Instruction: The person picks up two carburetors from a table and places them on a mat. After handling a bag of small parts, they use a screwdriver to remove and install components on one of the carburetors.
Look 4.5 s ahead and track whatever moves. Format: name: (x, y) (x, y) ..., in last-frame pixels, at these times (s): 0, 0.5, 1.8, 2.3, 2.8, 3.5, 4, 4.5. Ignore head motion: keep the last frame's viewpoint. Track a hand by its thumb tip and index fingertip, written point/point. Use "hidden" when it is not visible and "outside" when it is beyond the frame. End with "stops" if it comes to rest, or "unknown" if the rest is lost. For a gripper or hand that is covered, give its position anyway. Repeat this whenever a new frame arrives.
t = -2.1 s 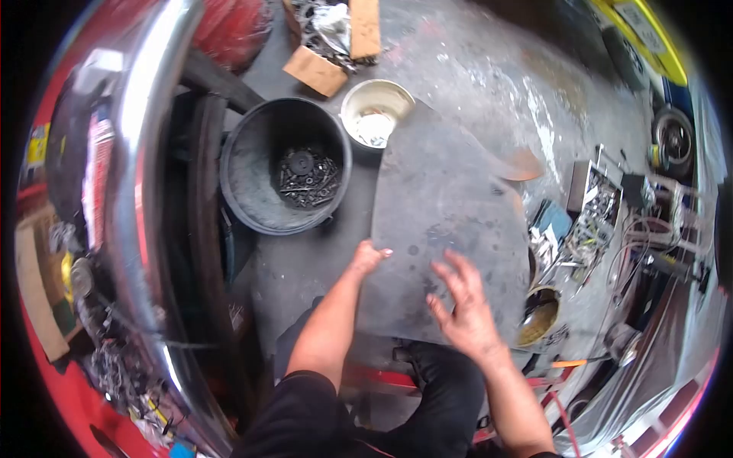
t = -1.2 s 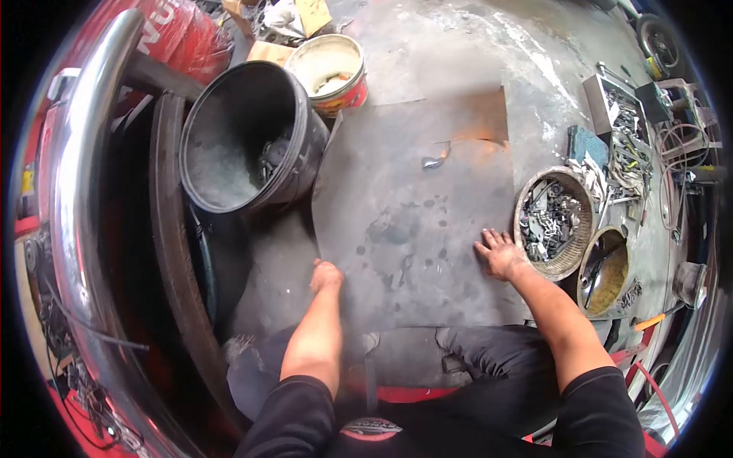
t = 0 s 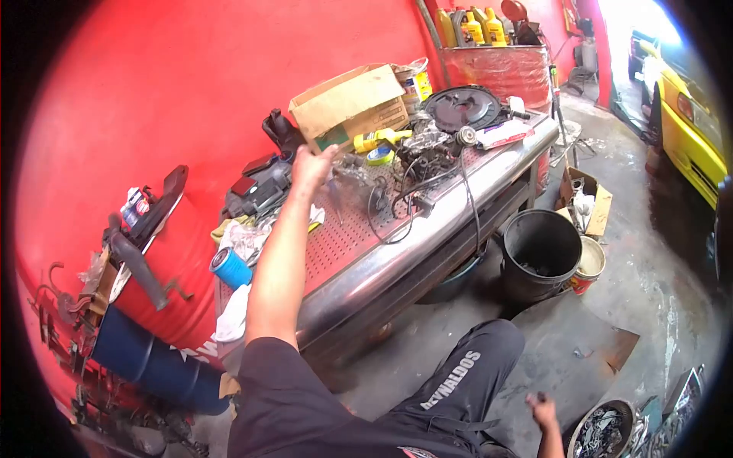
small carburetor top section: (355, 174) (358, 182) (327, 138) (534, 279) (535, 353) (528, 341) (519, 342) (519, 342)
large carburetor body with wires: (426, 149) (430, 153) (477, 137) (626, 348) (563, 403) (551, 395) stops
left hand: (335, 147)/(310, 147) (352, 171)/(335, 171) (312, 127)/(303, 124) (526, 279)/(516, 244) (534, 354)/(537, 330) (525, 344)/(529, 321) (521, 315)/(518, 289) (505, 274)/(501, 251)
right hand: (528, 398)/(539, 394) (450, 128)/(453, 143) (507, 114)/(510, 128) (653, 366)/(645, 370) (573, 417)/(575, 430) (557, 411)/(558, 417) (574, 419)/(574, 428) (516, 396)/(524, 395)

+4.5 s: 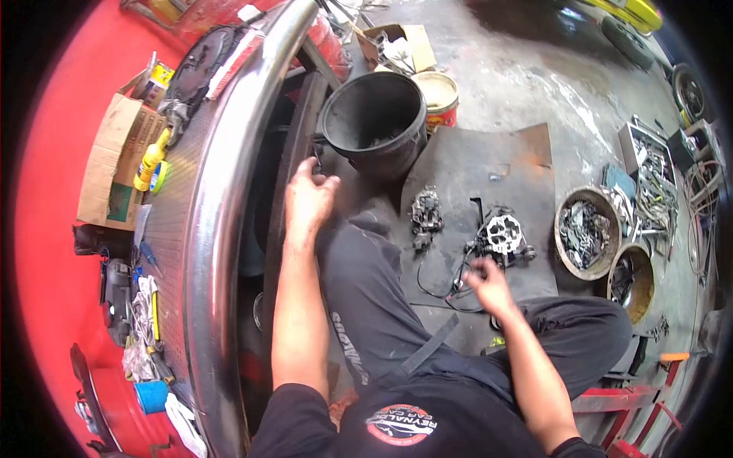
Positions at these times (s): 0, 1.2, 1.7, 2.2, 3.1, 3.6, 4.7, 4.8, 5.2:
large black bucket: (376, 123) (429, 138) (358, 85) (194, 347) outside outside hidden hidden hidden
left hand: (334, 176)/(312, 157) (365, 95)/(339, 109) unknown
right hand: (466, 275)/(473, 266) (521, 160)/(487, 165) (515, 37)/(497, 39) (149, 415)/(164, 381) outside/(340, 426) (372, 443)/(353, 429) (458, 311)/(464, 318) (471, 315)/(477, 323) (483, 299)/(478, 304)

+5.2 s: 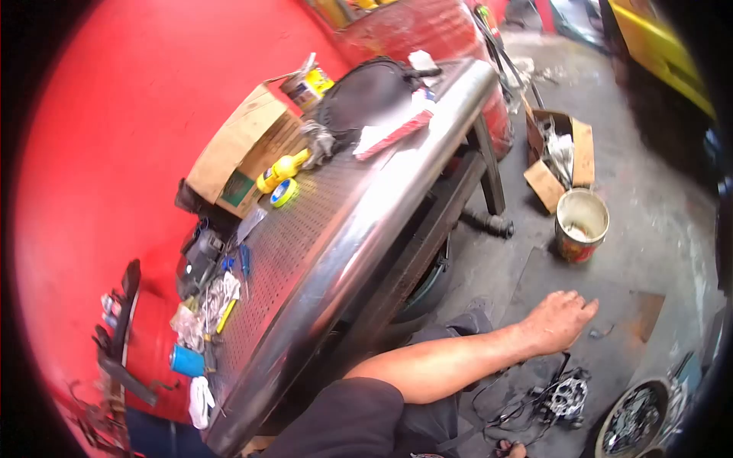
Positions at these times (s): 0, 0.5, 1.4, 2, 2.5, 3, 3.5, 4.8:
left hand: (576, 324)/(592, 301) (563, 352)/(574, 338) (346, 230)/(319, 216) (356, 178)/(348, 166) unknown
right hand: (515, 437)/(509, 438) (506, 422)/(501, 422) (522, 420)/(516, 421) (505, 426)/(507, 431) unknown

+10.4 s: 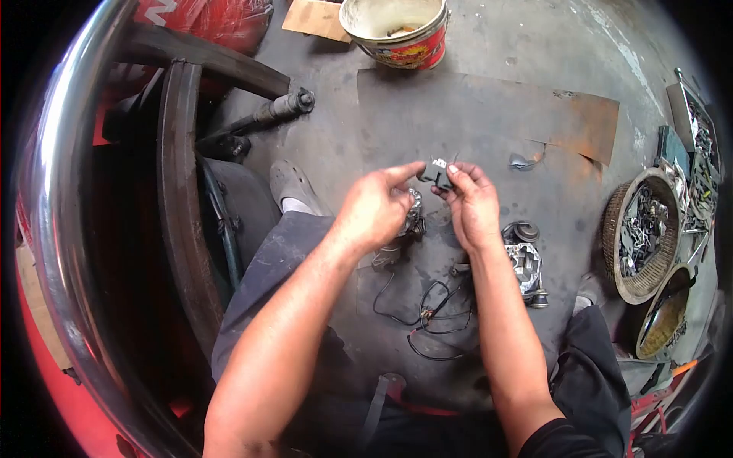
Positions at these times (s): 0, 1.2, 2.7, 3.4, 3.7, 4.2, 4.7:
white pail with red label: (395, 29) (395, 29) (398, 14) (528, 86) (554, 119) stops
black carburetor float: (436, 175) (413, 162) (249, 135) (274, 123) (355, 154) (383, 146) (437, 178)
thin metal float pin: (455, 159) (471, 143) hidden hidden hidden hidden hidden
left hand: (411, 199)/(416, 164) (401, 194)/(392, 151) (249, 207)/(219, 187) (279, 168)/(249, 130) (345, 185)/(326, 151) (373, 177)/(349, 137) (446, 208)/(408, 170)
right hand: (455, 167)/(452, 164) (470, 155)/(468, 148) (407, 22)/(424, 21) (588, 109)/(588, 111) (599, 149)/(600, 152) (593, 168)/(592, 160) (578, 188)/(569, 188)

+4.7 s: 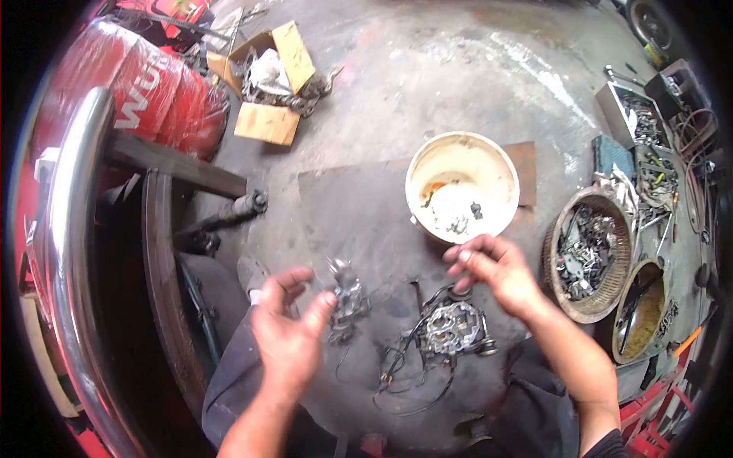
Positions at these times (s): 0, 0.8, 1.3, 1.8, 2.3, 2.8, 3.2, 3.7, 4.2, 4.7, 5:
black carburetor float: (325, 281) (408, 295) (406, 301) (407, 300) (407, 301) (453, 269) (441, 194) stops
left hand: (333, 300)/(306, 278) (398, 337)/(407, 332) (411, 347)/(411, 338) (412, 351)/(415, 342) (423, 354)/(429, 344) (447, 424)/(464, 409) (434, 426)/(450, 408) (412, 424)/(424, 403) (418, 422)/(433, 391) (411, 417)/(416, 392) (404, 418)/(410, 393)
right hand: (463, 255)/(459, 255) (435, 293)/(430, 289) (434, 300)/(429, 288) (434, 298)/(431, 290) (432, 300)/(430, 292) (457, 254)/(456, 250) (450, 182)/(452, 178) (451, 190)/(452, 184) (446, 173)/(457, 153) (357, 294)/(357, 285) (354, 293)/(352, 285)

